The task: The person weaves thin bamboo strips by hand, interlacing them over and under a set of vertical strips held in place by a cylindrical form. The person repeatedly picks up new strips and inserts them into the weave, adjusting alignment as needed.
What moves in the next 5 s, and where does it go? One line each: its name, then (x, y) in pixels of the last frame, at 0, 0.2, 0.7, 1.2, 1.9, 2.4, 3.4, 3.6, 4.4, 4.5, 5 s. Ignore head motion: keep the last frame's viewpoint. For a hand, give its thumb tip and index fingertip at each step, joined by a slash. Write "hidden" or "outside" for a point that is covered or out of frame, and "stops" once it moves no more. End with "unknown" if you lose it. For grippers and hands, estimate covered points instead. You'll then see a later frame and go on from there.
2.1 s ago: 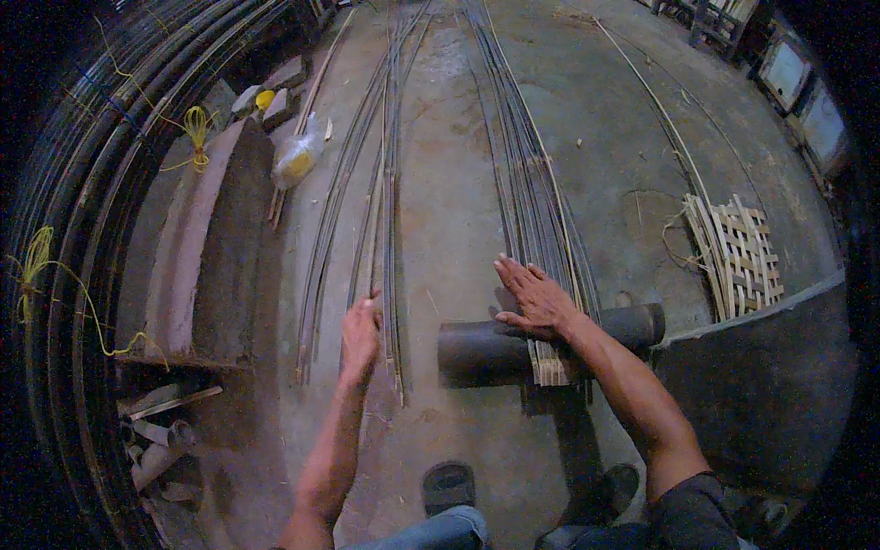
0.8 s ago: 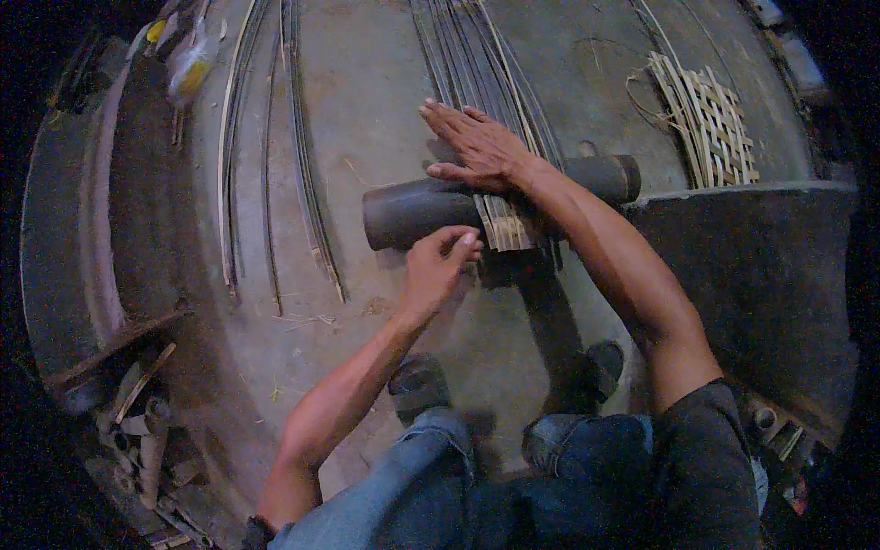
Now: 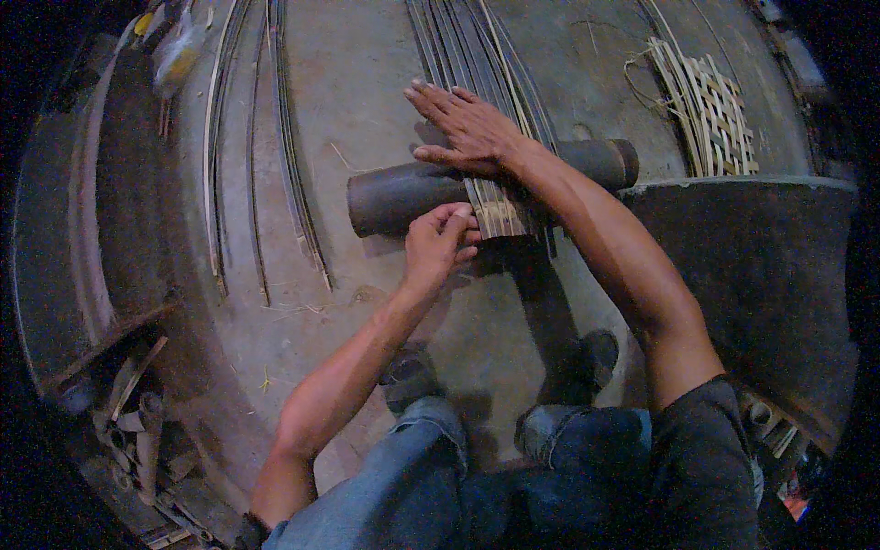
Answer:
thin bamboo strip: (430, 76) (431, 75) (408, 35) (313, 5) (265, 34) (292, 92) stops
thin bamboo strip: hidden hidden hidden hidden hidden hidden (431, 65) (430, 67) (428, 68) (429, 68) (404, 34)
left hand: (467, 207)/(474, 211) (477, 213)/(479, 212) (441, 216)/(445, 219) (326, 180)/(338, 195) (301, 187)/(325, 199) (413, 213)/(422, 205) (466, 228)/(449, 196) (465, 229)/(449, 198) (465, 228)/(449, 197) (464, 228)/(449, 195) (435, 215)/(431, 193)

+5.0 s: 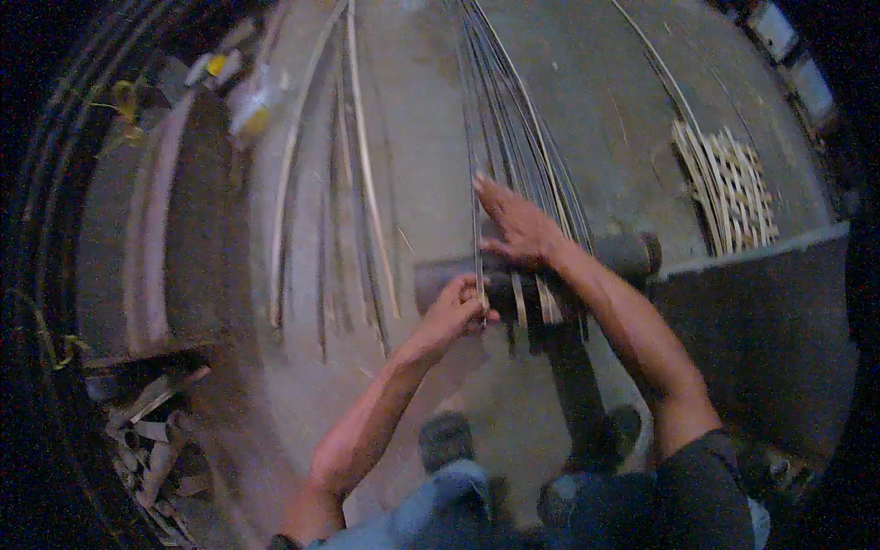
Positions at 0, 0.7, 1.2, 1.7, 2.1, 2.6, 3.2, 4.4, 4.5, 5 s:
thin bamboo strip: (472, 151) (305, 104) (277, 130) (290, 181) (290, 181) hidden hidden hidden hidden hidden
thin bamboo strip: hidden hidden hidden (499, 168) (503, 170) (419, 105) (405, 102) (336, 104) (332, 109) (362, 176)
left hand: (485, 302)/(482, 282) (296, 239)/(305, 239) (262, 273)/(255, 268) (513, 309)/(510, 299) (530, 306)/(528, 299) (409, 239)/(420, 244) (409, 275)/(400, 274) (357, 244)/(378, 257) (357, 249)/(374, 260) (467, 313)/(474, 297)

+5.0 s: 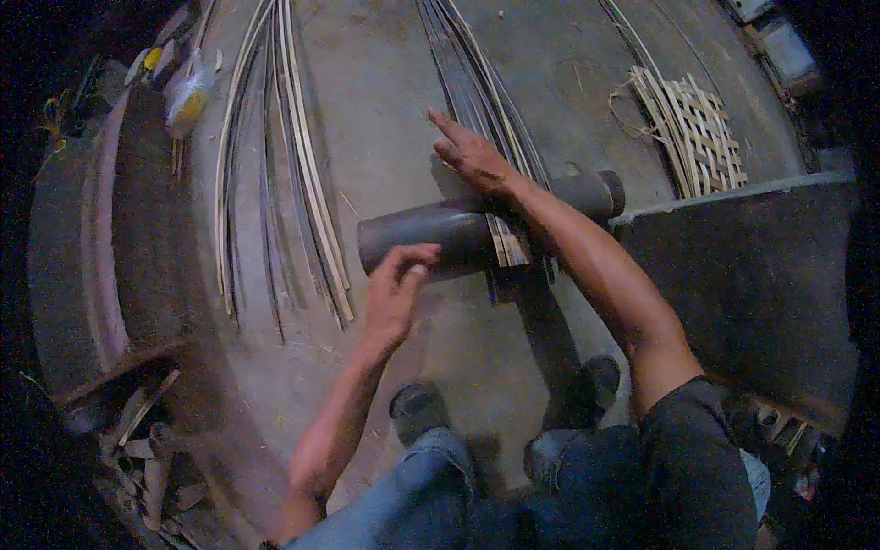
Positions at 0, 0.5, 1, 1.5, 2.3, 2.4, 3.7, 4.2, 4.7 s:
thin bamboo strip: (451, 103) (430, 110) (277, 87) (223, 106) (226, 146) (226, 146) hidden hidden hidden
thin bamboo strip: hidden hidden hidden hidden (469, 124) (468, 124) (292, 78) (282, 121) hidden
left hand: (421, 272)/(426, 254) (445, 227)/(457, 220) (316, 233)/(326, 231) (214, 267)/(212, 264) (490, 289)/(495, 260) (495, 288)/(499, 257) (325, 216)/(334, 217) (299, 238)/(293, 230) (504, 265)/(506, 240)
right hand: (432, 147)/(435, 113) (441, 143)/(445, 99) (438, 154)/(446, 109) (433, 157)/(441, 114) (500, 171)/(491, 126) (502, 174)/(493, 129) (505, 180)/(491, 137) (502, 177)/(487, 136) (499, 176)/(485, 133)

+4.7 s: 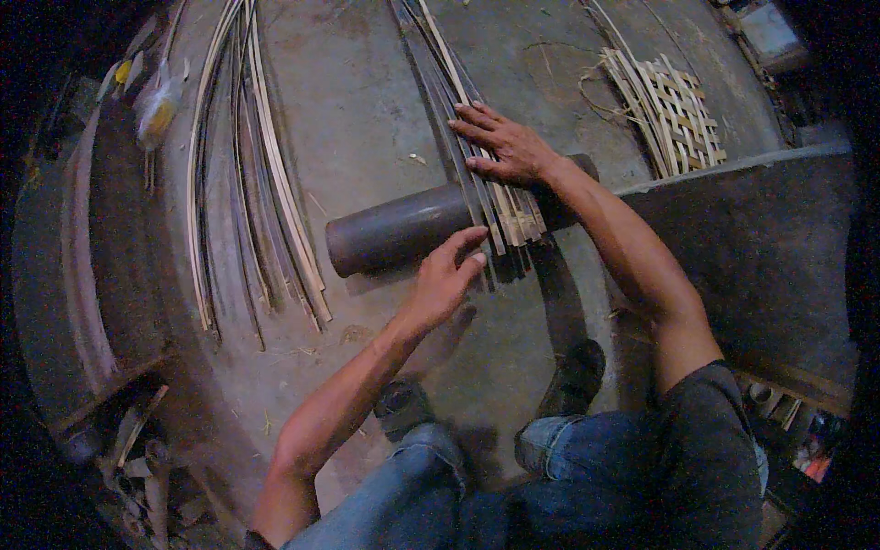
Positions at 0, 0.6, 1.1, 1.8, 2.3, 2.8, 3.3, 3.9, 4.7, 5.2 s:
thin bamboo strip: (443, 110) (376, 90) (386, 123) (394, 142) (398, 151) (397, 150) (395, 139) stops
thin bamboo strip: hidden hidden (461, 116) (404, 149) (405, 150) (406, 149) (403, 138) stops
thin bamboo strip: (458, 89) (458, 89) (458, 89) (458, 89) (458, 89) (458, 89) (446, 142) (433, 146) (418, 147) (409, 150)
left hand: (478, 256)/(478, 230) (414, 237)/(420, 229) (393, 173)/(376, 158) (407, 177)/(400, 169) (411, 181)/(404, 169) (412, 178)/(397, 151) (411, 182)/(416, 155) (411, 184)/(413, 154) (423, 190)/(423, 155) (422, 190)/(423, 159)
right hand: (469, 165)/(452, 122) (476, 164)/(461, 119) (554, 238)/(553, 241) (440, 282)/(435, 284) (438, 276)/(435, 278) (448, 273)/(446, 271) (488, 257)/(484, 256) (467, 270)/(465, 266) (448, 273)/(446, 270) (448, 273)/(446, 269)

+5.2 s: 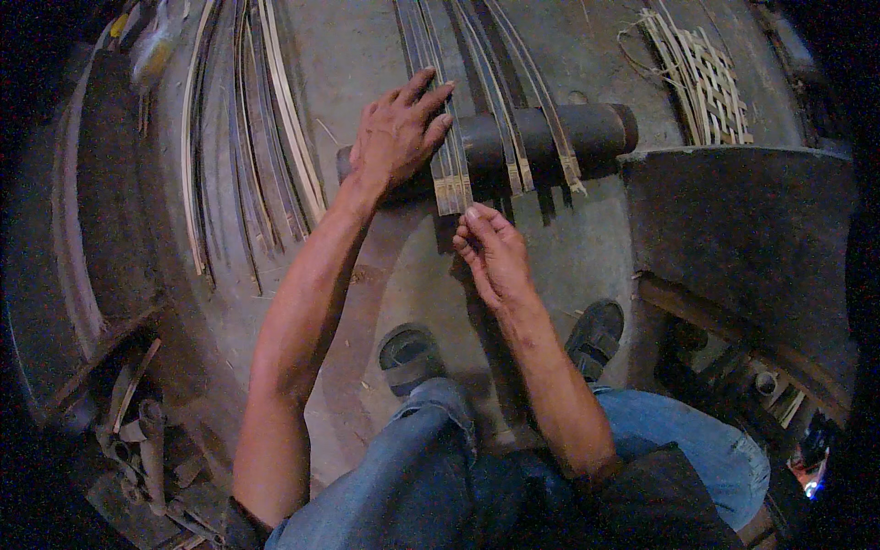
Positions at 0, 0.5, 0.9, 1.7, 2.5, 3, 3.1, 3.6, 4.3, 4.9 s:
thin bamboo strip: (488, 80) (488, 80) (488, 80) (448, 72) stops
thin bamboo strip: (499, 80) (499, 80) (499, 80) (499, 80) (494, 89) (457, 77) stops
thin bamboo strip: (535, 80) (535, 80) (535, 80) (535, 80) (535, 80) (535, 80) (535, 80) (475, 86) stops
thin bamboo strip: (543, 80) (543, 80) (543, 80) (543, 80) (543, 80) (543, 80) (543, 80) (543, 80) (527, 85) (482, 83)
left hand: (446, 120)/(449, 88) (446, 119)/(446, 86) (448, 119)/(447, 88) (448, 124)/(449, 90) (445, 121)/(453, 90) (446, 121)/(459, 91) (445, 122)/(460, 93) (446, 121)/(460, 92) (456, 128)/(469, 98) (455, 126)/(468, 100)
right hand: (472, 213)/(468, 208) (475, 211)/(473, 206) (478, 211)/(477, 208) (488, 216)/(480, 222) (519, 202)/(516, 204) (493, 215)/(489, 219) (511, 207)/(506, 212) (504, 208)/(494, 214) (559, 185)/(559, 179) (513, 207)/(513, 201)

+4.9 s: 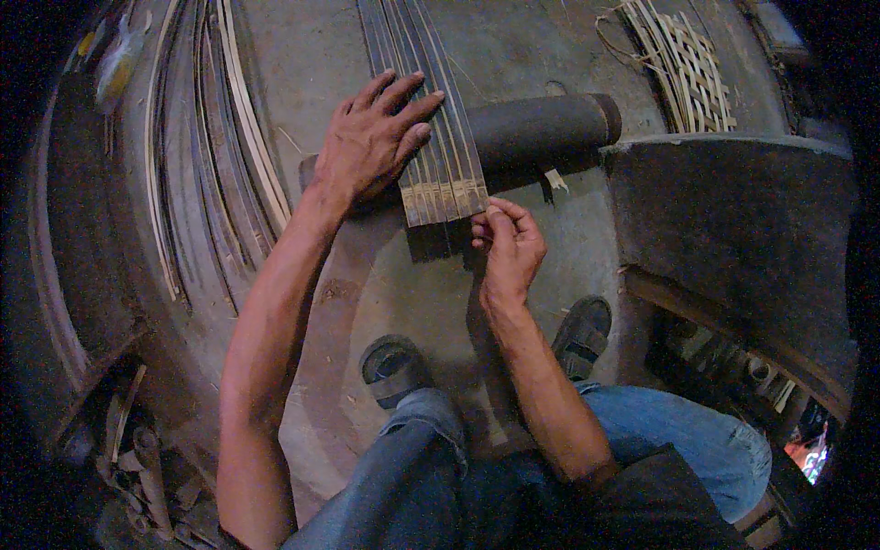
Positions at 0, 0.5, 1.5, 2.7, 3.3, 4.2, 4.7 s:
thin bamboo strip: (380, 69) (375, 58) (368, 38) (177, 2) (109, 64) (116, 151) (116, 151)
thin bamboo strip: (388, 69) (387, 62) (385, 47) outside outside outside outside
thin bamboo strip: (396, 69) (395, 60) (394, 45) hidden hidden hidden hidden
thin bamboo strip: (404, 69) (403, 60) (402, 44) hidden hidden hidden hidden
thin bamboo strip: (414, 69) (412, 60) (410, 43) hidden hidden hidden hidden
thin bamboo strip: (424, 71) (422, 62) (418, 43) hidden hidden hidden hidden
thin bamboo strip: (435, 76) (435, 76) (417, 23) hidden hidden hidden hidden
thin bamboo strip: (450, 80) (451, 80) (436, 44) hidden hidden hidden hidden
right hand: (490, 208)/(489, 201) (484, 204)/(490, 199) (444, 74)/(448, 44) (404, 96)/(385, 60) (403, 95)/(388, 59) (405, 91)/(386, 56) (406, 93)/(394, 56)

